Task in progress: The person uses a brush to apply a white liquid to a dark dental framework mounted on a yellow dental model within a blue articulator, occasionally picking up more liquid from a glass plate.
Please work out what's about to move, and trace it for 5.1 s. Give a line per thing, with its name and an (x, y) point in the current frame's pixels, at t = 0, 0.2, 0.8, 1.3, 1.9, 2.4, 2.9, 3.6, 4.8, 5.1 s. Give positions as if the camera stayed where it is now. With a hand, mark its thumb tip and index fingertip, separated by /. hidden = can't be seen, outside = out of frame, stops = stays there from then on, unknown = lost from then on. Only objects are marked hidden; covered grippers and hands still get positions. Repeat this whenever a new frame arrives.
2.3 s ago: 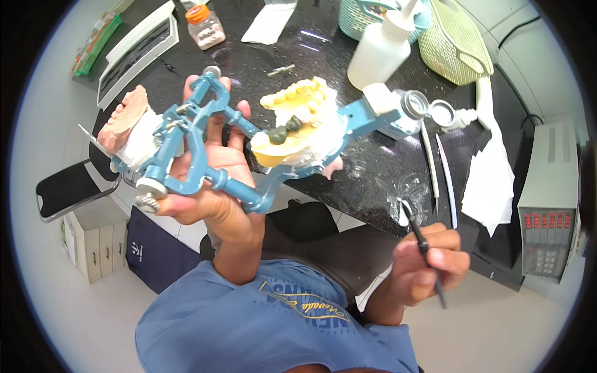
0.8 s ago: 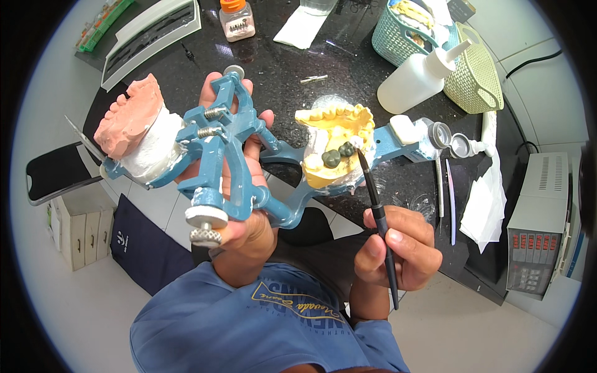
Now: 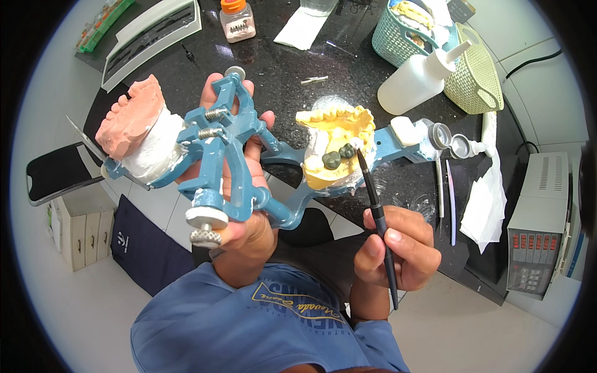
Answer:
blue articulator with dental models: (231, 149) (232, 150) (232, 150) (233, 149) (230, 149) (219, 142) (218, 149) (218, 156) (231, 145) (231, 141)
dark-handled fine brush: (381, 224) (382, 225) (380, 225) (379, 226) (387, 229) (549, 145) outside (456, 90) (394, 238) (388, 231)
left hand: (222, 266)/(176, 96) (208, 278)/(190, 97) (228, 259)/(173, 96) (222, 266)/(185, 94) (221, 265)/(188, 93) (163, 233)/(210, 84) (165, 246)/(210, 98) (160, 248)/(190, 106) (196, 268)/(187, 75) (190, 269)/(188, 80)
right hand: (367, 236)/(395, 232) (368, 238)/(396, 234) (355, 229)/(391, 237) (354, 229)/(390, 237) (365, 235)/(404, 239) (561, 151)/(558, 127) outside (441, 85)/(443, 83) (382, 259)/(408, 250) (376, 250)/(403, 245)

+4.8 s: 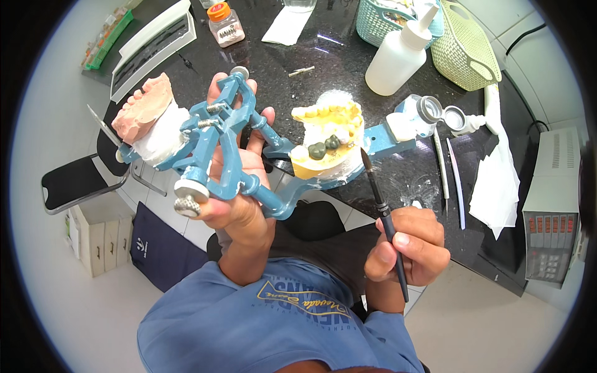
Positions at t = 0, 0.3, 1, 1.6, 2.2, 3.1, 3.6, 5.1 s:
blue articulator with dental models: (229, 143) (230, 140) (231, 140) (230, 140) (233, 138) (215, 152) (151, 177) (248, 142)
dark-handled fine brush: (387, 222) (380, 215) (375, 212) (376, 213) (420, 213) (516, 234) (353, 121) (494, 252)
left hand: (195, 233)/(194, 92) (193, 239)/(195, 96) (204, 237)/(197, 94) (201, 237)/(194, 96) (186, 216)/(207, 87) (131, 201)/(154, 120) (108, 224)/(115, 142) (160, 183)/(182, 94)
right hand: (375, 243)/(403, 235) (370, 235)/(397, 229) (360, 223)/(389, 225) (362, 224)/(390, 225) (407, 231)/(428, 226) (516, 228)/(517, 232) (332, 100)/(343, 95) (493, 235)/(495, 226)

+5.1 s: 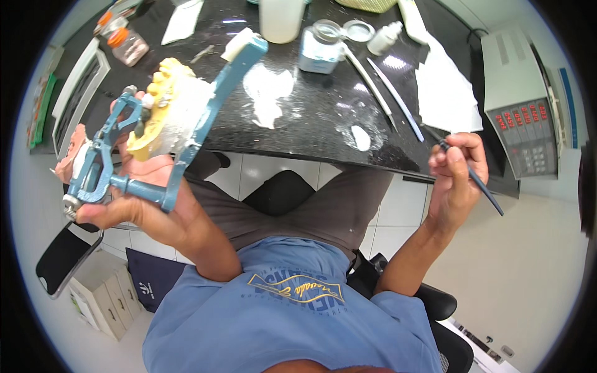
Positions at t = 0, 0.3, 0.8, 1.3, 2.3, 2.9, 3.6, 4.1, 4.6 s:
blue articulator with dental models: (135, 154) (151, 142) (162, 137) (157, 138) (157, 141) (149, 147) stops
dark-handled fine brush: (462, 165) (434, 164) (428, 171) (426, 173) (427, 176) (362, 167) (318, 154) stops
left hand: (77, 222)/(77, 142) (86, 223)/(95, 132) (116, 188)/(95, 118) (133, 187)/(97, 116) (112, 229)/(100, 119) (108, 231)/(124, 118) (118, 234)/(124, 117) (116, 230)/(123, 117) (120, 234)/(123, 116)
right hand: (453, 146)/(452, 136) (417, 153)/(418, 148) (407, 165)/(414, 158) (406, 168)/(414, 161) (407, 170)/(415, 163) (350, 186)/(378, 166) (296, 164)/(326, 153) (293, 163)/(320, 153) (291, 164)/(321, 152)

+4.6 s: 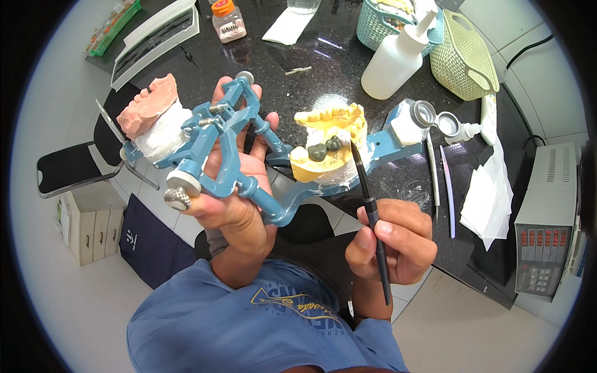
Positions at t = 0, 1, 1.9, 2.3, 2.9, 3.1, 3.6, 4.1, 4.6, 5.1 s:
blue articulator with dental models: (228, 143) (228, 142) (229, 145) (219, 152) (303, 146) (286, 135) (317, 152) (286, 141) (256, 141) (276, 142)
dark-handled fine brush: (374, 220) (373, 219) outside (428, 41) (526, 242) (489, 265) (479, 265) (478, 264) (467, 254) (436, 237)
left hand: (175, 228)/(202, 91) (173, 224)/(200, 92) (172, 215)/(216, 106) (170, 209)/(195, 113) (199, 219)/(241, 108) (166, 213)/(234, 109) (284, 253)/(254, 114) (200, 234)/(228, 100) (165, 234)/(211, 72) (217, 256)/(233, 70)
right hand: (347, 219)/(382, 225) (348, 219)/(382, 225) outside (413, 38)/(413, 35) (527, 235)/(524, 214) (488, 252)/(484, 250) (474, 254)/(472, 253) (476, 255)/(475, 252) (467, 285)/(472, 259) (421, 247)/(450, 248)

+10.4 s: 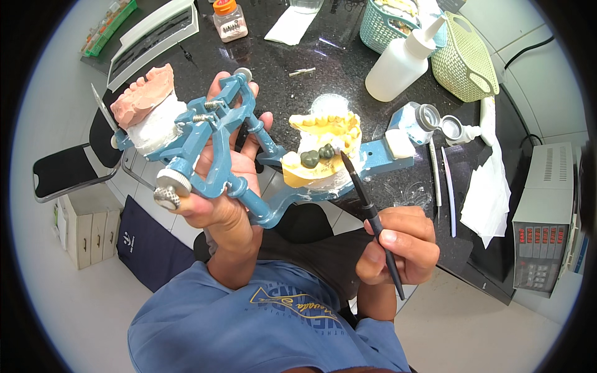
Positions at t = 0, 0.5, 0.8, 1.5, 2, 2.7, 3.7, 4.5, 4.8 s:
left hand: (154, 219)/(202, 84) (166, 216)/(201, 85) (161, 220)/(199, 84) (206, 242)/(174, 90) (206, 242)/(171, 92) unknown
right hand: (366, 230)/(388, 232) (370, 228)/(391, 230) (370, 229)/(391, 230) (374, 239)/(399, 238) (373, 233)/(397, 234) (372, 235)/(396, 236) (368, 234)/(396, 236) (359, 229)/(389, 230) (358, 231)/(389, 233)

